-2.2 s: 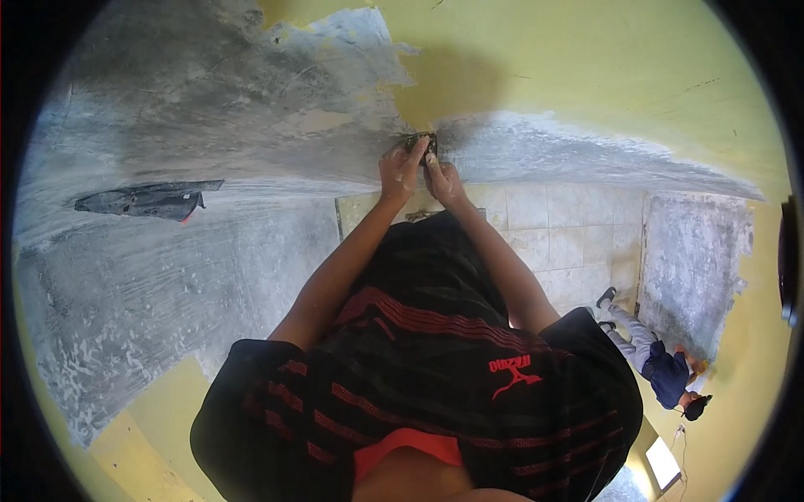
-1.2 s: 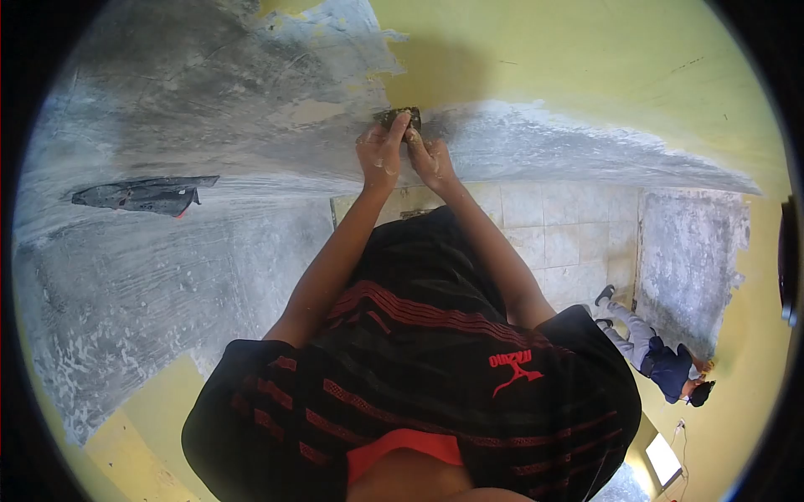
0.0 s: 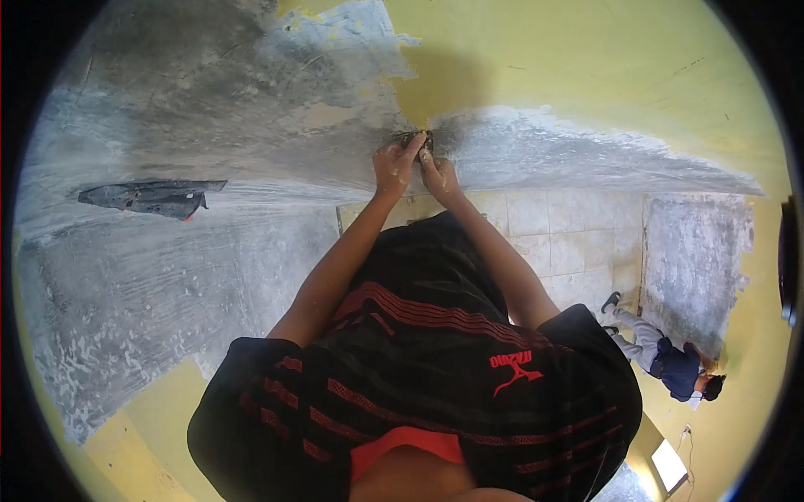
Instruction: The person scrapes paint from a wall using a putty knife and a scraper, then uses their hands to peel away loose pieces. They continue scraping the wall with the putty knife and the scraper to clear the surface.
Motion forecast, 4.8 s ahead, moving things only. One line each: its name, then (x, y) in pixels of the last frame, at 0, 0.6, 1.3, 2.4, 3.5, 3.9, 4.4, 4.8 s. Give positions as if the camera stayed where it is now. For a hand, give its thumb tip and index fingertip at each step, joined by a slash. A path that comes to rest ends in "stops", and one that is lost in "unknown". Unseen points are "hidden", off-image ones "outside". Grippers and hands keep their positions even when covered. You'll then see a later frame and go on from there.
left hand: (419, 137)/(412, 155) (417, 131)/(413, 151) (407, 126)/(408, 140) (416, 139)/(413, 151) (414, 139)/(414, 149) (414, 138)/(409, 154) (404, 125)/(403, 141) (412, 137)/(405, 156)
right hand: (421, 151)/(424, 177) (420, 148)/(419, 171) (412, 144)/(416, 167) (419, 154)/(422, 180) (416, 155)/(420, 175) (414, 155)/(419, 177) (405, 144)/(409, 157) (413, 155)/(411, 160)

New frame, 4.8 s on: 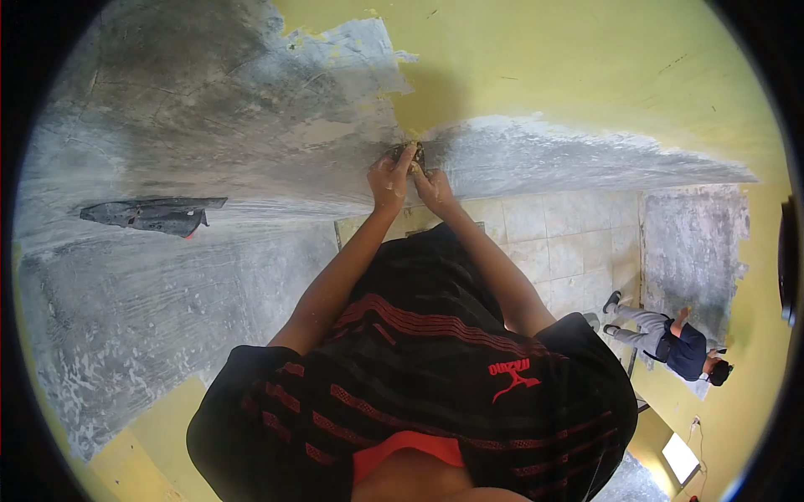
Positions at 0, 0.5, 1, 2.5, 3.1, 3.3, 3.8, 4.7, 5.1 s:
metal putty knife: (413, 159) (413, 160) (402, 148) (407, 152) (406, 157) (401, 148) (411, 155) (402, 155) (396, 145)
left hand: (409, 149)/(403, 168) (408, 148)/(407, 163) (395, 136)/(393, 154) (399, 144)/(395, 162) (401, 146)/(401, 154) (393, 134)/(395, 147) (404, 146)/(402, 165) (399, 144)/(393, 164) (390, 131)/(387, 147)
right hand: (410, 167)/(409, 171) (408, 166)/(411, 179) (394, 156)/(399, 168) (399, 158)/(401, 171) (400, 164)/(409, 184) (394, 159)/(406, 177) (405, 165)/(408, 173) (396, 162)/(407, 186) (388, 154)/(399, 183)

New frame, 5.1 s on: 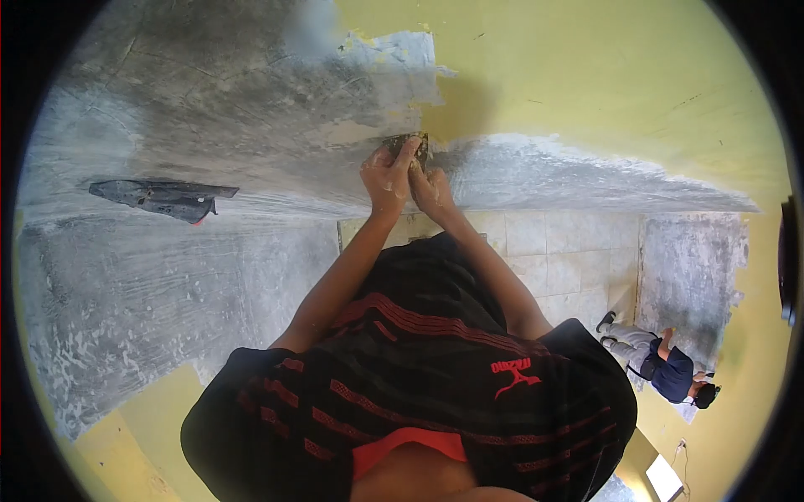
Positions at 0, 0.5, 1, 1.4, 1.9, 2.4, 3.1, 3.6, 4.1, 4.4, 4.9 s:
metal putty knife: (416, 153) (421, 163) (428, 168) (422, 159) (415, 148) (412, 149) (412, 143) (416, 157) (411, 139) (414, 155) (413, 152)
left hand: (413, 138)/(408, 155) (419, 151)/(414, 166) (423, 156)/(423, 164) (415, 149)/(413, 161) (413, 132)/(413, 143) (412, 130)/(408, 150) (409, 122)/(406, 124) (414, 143)/(413, 144) (405, 128)/(403, 130) (407, 142)/(405, 150) (412, 138)/(407, 146)
right hand: (407, 161)/(415, 189) (415, 170)/(420, 188) (421, 176)/(427, 195) (414, 169)/(418, 188) (408, 153)/(415, 175) (405, 158)/(413, 189) (406, 147)/(410, 184) (409, 165)/(416, 192) (405, 147)/(412, 184) (408, 162)/(411, 190) (406, 159)/(412, 193)

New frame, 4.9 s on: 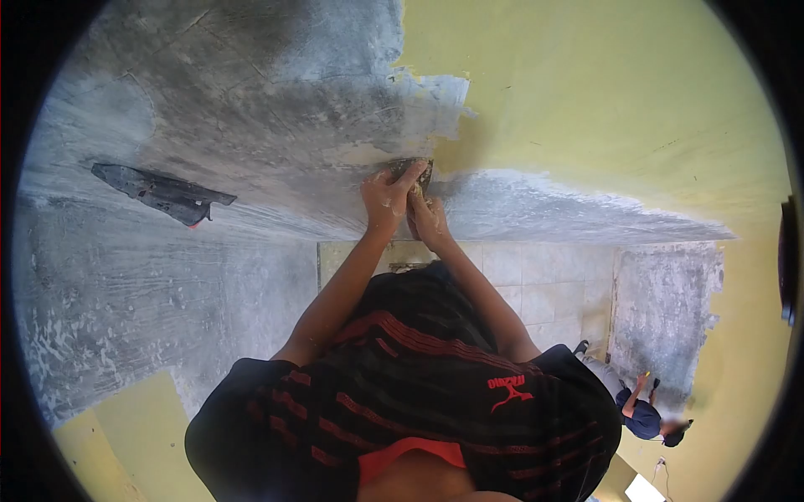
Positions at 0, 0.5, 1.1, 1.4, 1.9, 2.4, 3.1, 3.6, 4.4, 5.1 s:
metal putty knife: (418, 179) (420, 175) (421, 181) (421, 168) (425, 164) (430, 170) (434, 166) (464, 171) stops
left hand: (420, 166)/(413, 174) (422, 160)/(422, 162) (419, 166)/(419, 175) (416, 145)/(421, 158) (422, 153)/(418, 157) (427, 152)/(427, 154) (430, 153)/(430, 155) (449, 152)/(458, 155) (433, 150)/(451, 150) (437, 150)/(457, 152)
right hand: (411, 185)/(413, 218) (415, 178)/(416, 211) (416, 184)/(421, 217) (415, 172)/(419, 205) (419, 166)/(423, 203) (431, 182)/(425, 213) (434, 179)/(432, 207) (469, 184)/(479, 211) (468, 180)/(487, 196) (469, 181)/(487, 198)

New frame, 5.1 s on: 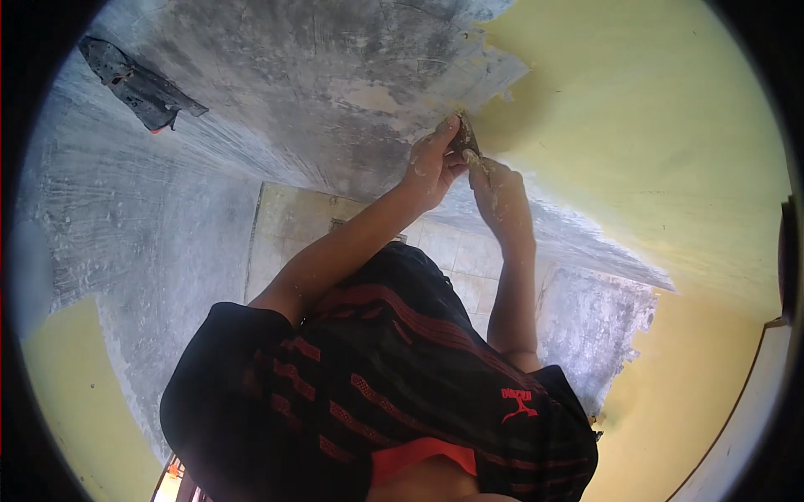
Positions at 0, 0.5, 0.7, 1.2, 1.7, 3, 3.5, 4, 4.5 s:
metal putty knife: (466, 141) (462, 139) (464, 138) (462, 139) (467, 144) (478, 149) (437, 139) (451, 152) (425, 138)
left hand: (449, 119)/(465, 127) (448, 117)/(461, 125) (449, 119)/(461, 126) (448, 117)/(457, 120) (444, 117)/(458, 122) (458, 120)/(472, 132) (426, 114)/(445, 123) (426, 121)/(442, 132) (410, 104)/(425, 115)
right hand: (472, 158)/(480, 179) (464, 161)/(468, 175) (464, 158)/(470, 168) (467, 156)/(470, 170) (459, 165)/(467, 171) (462, 178)/(479, 180) (426, 170)/(446, 165) (437, 182)/(453, 173) (415, 171)/(432, 164)

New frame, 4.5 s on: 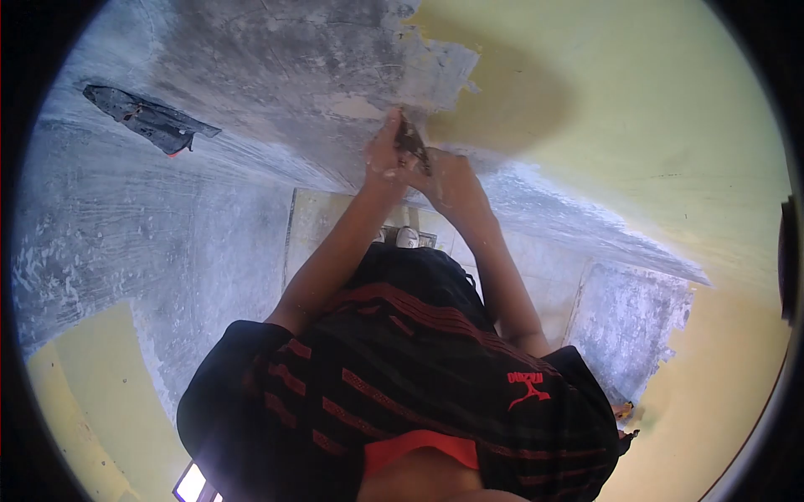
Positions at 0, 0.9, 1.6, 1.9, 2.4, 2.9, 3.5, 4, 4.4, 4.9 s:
metal putty knife: (412, 141) (419, 159) (413, 148) (410, 155) (412, 153) (416, 146) stops
left hand: (391, 109)/(411, 118) (415, 142)/(414, 150) (409, 130)/(408, 133) (411, 140)/(406, 144) (407, 139)/(402, 147) (411, 132)/(412, 134) (408, 130)/(407, 136) stops
right hand: (403, 174)/(424, 165) (418, 172)/(410, 193) (413, 159)/(401, 182) (411, 164)/(401, 189) (412, 163)/(401, 188) (414, 159)/(404, 186) (412, 157)/(401, 183) stops

